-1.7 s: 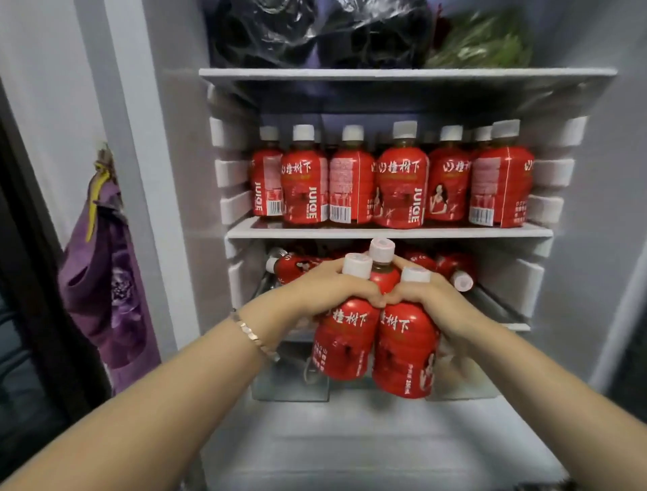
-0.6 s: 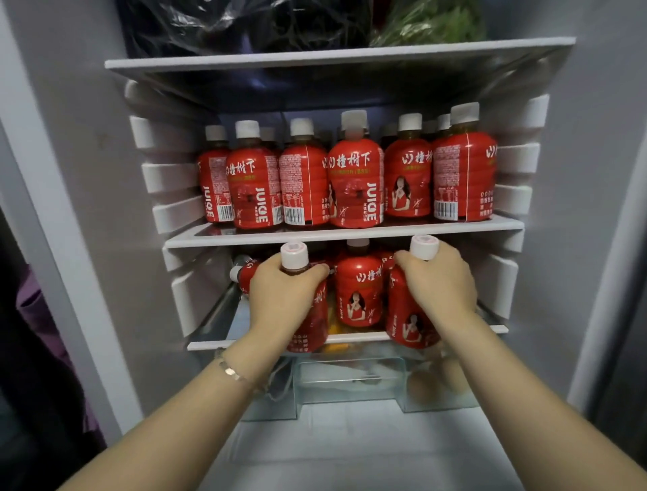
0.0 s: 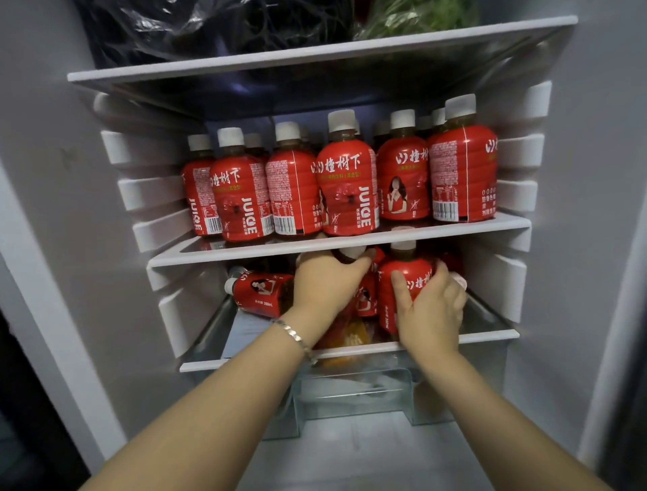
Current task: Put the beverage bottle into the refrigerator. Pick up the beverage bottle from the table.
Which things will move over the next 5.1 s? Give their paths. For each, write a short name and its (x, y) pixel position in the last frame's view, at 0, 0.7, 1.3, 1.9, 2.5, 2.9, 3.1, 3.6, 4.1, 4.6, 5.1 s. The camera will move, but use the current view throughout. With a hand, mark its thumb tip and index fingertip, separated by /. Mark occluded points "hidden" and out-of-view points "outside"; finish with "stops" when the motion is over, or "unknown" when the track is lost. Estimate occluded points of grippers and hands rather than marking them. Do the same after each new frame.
red juice bottle with white cap: (334, 304) (356, 298) (378, 286) (385, 285) (389, 281) (389, 281) (389, 281) hidden hidden hidden hidden
red juice bottle with white cap: (406, 283) (413, 278) (432, 276) (430, 274) (432, 273) (445, 284) (445, 284) hidden hidden hidden hidden
left hand: (378, 247)/(351, 231) (358, 258)/(351, 265) (405, 265)/(357, 245) (400, 268)/(359, 244) (377, 279)/(363, 246) (294, 358)/(286, 379) (219, 484)/outside unknown
right hand: (394, 269)/(440, 258) (372, 303)/(376, 267) (404, 284)/(411, 256) (387, 292)/(419, 254) (393, 311)/(410, 266) (340, 372)/(343, 376) outside/(290, 488) unknown

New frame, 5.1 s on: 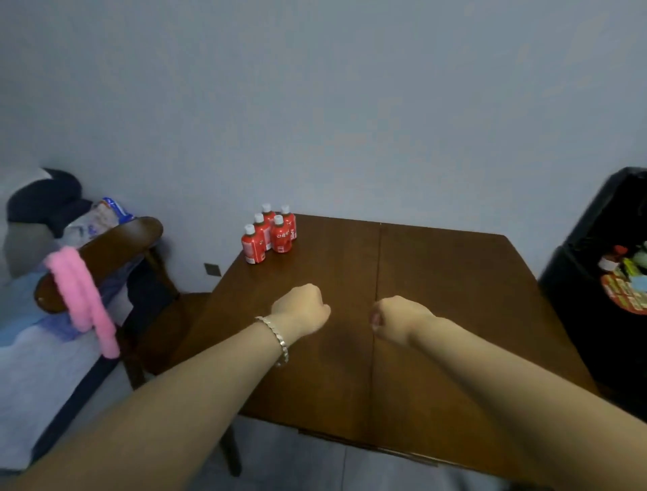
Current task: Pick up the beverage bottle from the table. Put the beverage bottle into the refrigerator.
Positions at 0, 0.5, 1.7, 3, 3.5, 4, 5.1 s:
red juice bottle with white cap: (253, 246) (253, 246) (255, 246) (337, 241) outside hidden hidden
red juice bottle with white cap: (262, 233) (262, 233) (266, 231) (367, 225) outside hidden hidden
red juice bottle with white cap: (281, 235) (281, 235) (273, 242) (363, 252) outside hidden hidden
left hand: (325, 300)/(322, 304) (262, 242)/(252, 229) (257, 255)/(260, 229) (345, 256)/(365, 216) outside unknown
right hand: (372, 318)/(372, 322) (297, 256)/(301, 254) (263, 244)/(268, 221) (352, 251)/(365, 210) outside unknown

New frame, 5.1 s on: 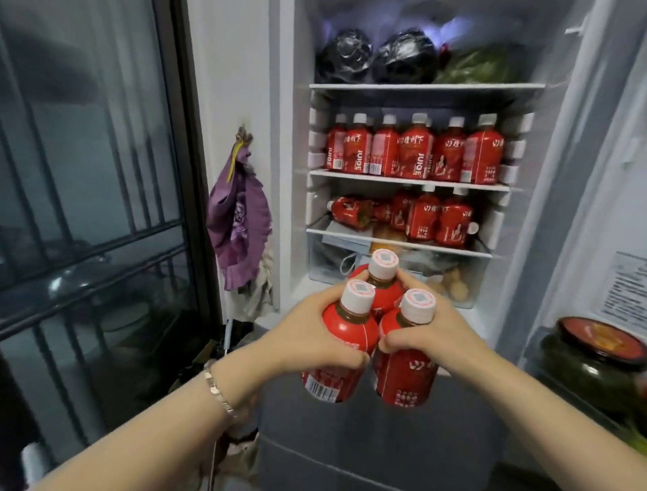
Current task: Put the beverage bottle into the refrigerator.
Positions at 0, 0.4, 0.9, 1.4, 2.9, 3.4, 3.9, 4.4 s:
red juice bottle with white cap: (342, 346) (356, 234) (365, 219) (360, 210) (362, 210) (355, 203) (354, 204) (349, 222)
red juice bottle with white cap: (380, 285) (386, 209) (389, 203) (384, 207) stops
red juice bottle with white cap: (407, 352) (387, 233) (396, 226) (407, 216) (399, 214) stops
left hand: (360, 359)/(379, 297) (370, 242)/(383, 209) (378, 216)/(384, 200) (375, 192)/(359, 187) (371, 206)/(352, 190) (369, 205)/(342, 196) (373, 210)/(331, 192) (356, 202)/(342, 216)
right hand: (379, 347)/(362, 274) (376, 231)/(370, 194) (379, 213)/(383, 203) (397, 198)/(406, 196) (388, 207)/(413, 197) (387, 221)/(410, 195) (388, 222)/(413, 201) (388, 234)/(397, 212)

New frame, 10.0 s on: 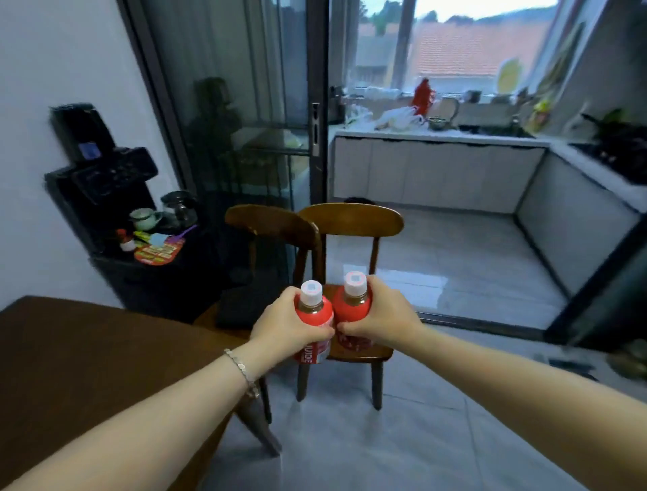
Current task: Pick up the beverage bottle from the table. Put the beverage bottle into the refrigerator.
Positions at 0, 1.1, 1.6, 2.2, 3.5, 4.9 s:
red juice bottle with white cap: (313, 322) outside outside outside outside outside
red juice bottle with white cap: (353, 312) outside outside hidden hidden hidden
left hand: (337, 333)/(313, 298) outside outside outside outside outside
right hand: (331, 328)/(347, 282) outside outside unknown

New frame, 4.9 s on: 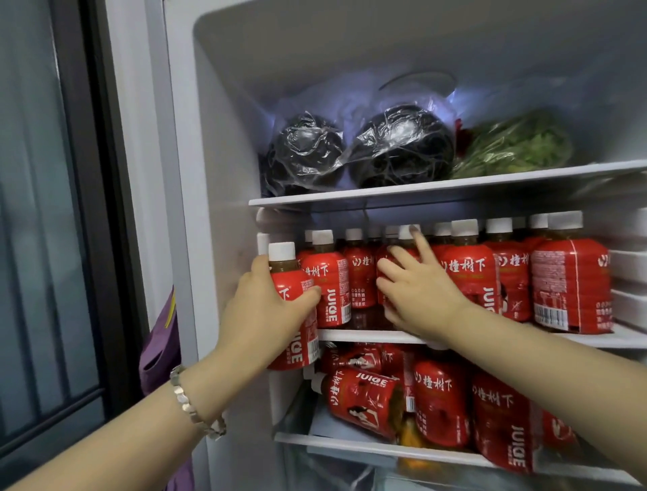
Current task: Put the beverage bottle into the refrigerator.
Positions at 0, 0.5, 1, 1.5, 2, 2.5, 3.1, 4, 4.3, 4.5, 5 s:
red juice bottle with white cap: (291, 309) (292, 315) (296, 288) (303, 288) (317, 277) (317, 275) (322, 266) hidden hidden hidden hidden
red juice bottle with white cap: (357, 271) (357, 271) (355, 254) (350, 274) (396, 285) (390, 290) (392, 285) (311, 275) (305, 271) stops
left hand: (321, 284)/(285, 258) (321, 293)/(289, 261) (325, 265)/(293, 242) (329, 266)/(276, 222) (341, 278)/(319, 250) (331, 287)/(318, 237) (340, 298)/(331, 243) (335, 295)/(325, 242) (326, 298)/(303, 257) (329, 296)/(299, 250) (322, 291)/(302, 246)
right hand: (390, 314)/(396, 295) (309, 303)/(319, 284) (339, 286)/(338, 250) (337, 287)/(324, 233) (378, 283)/(376, 243) (367, 286)/(369, 245) (367, 287)/(364, 251) (340, 267)/(350, 250) (334, 280)/(338, 261) (331, 285)/(332, 271) (311, 308)/(330, 274)

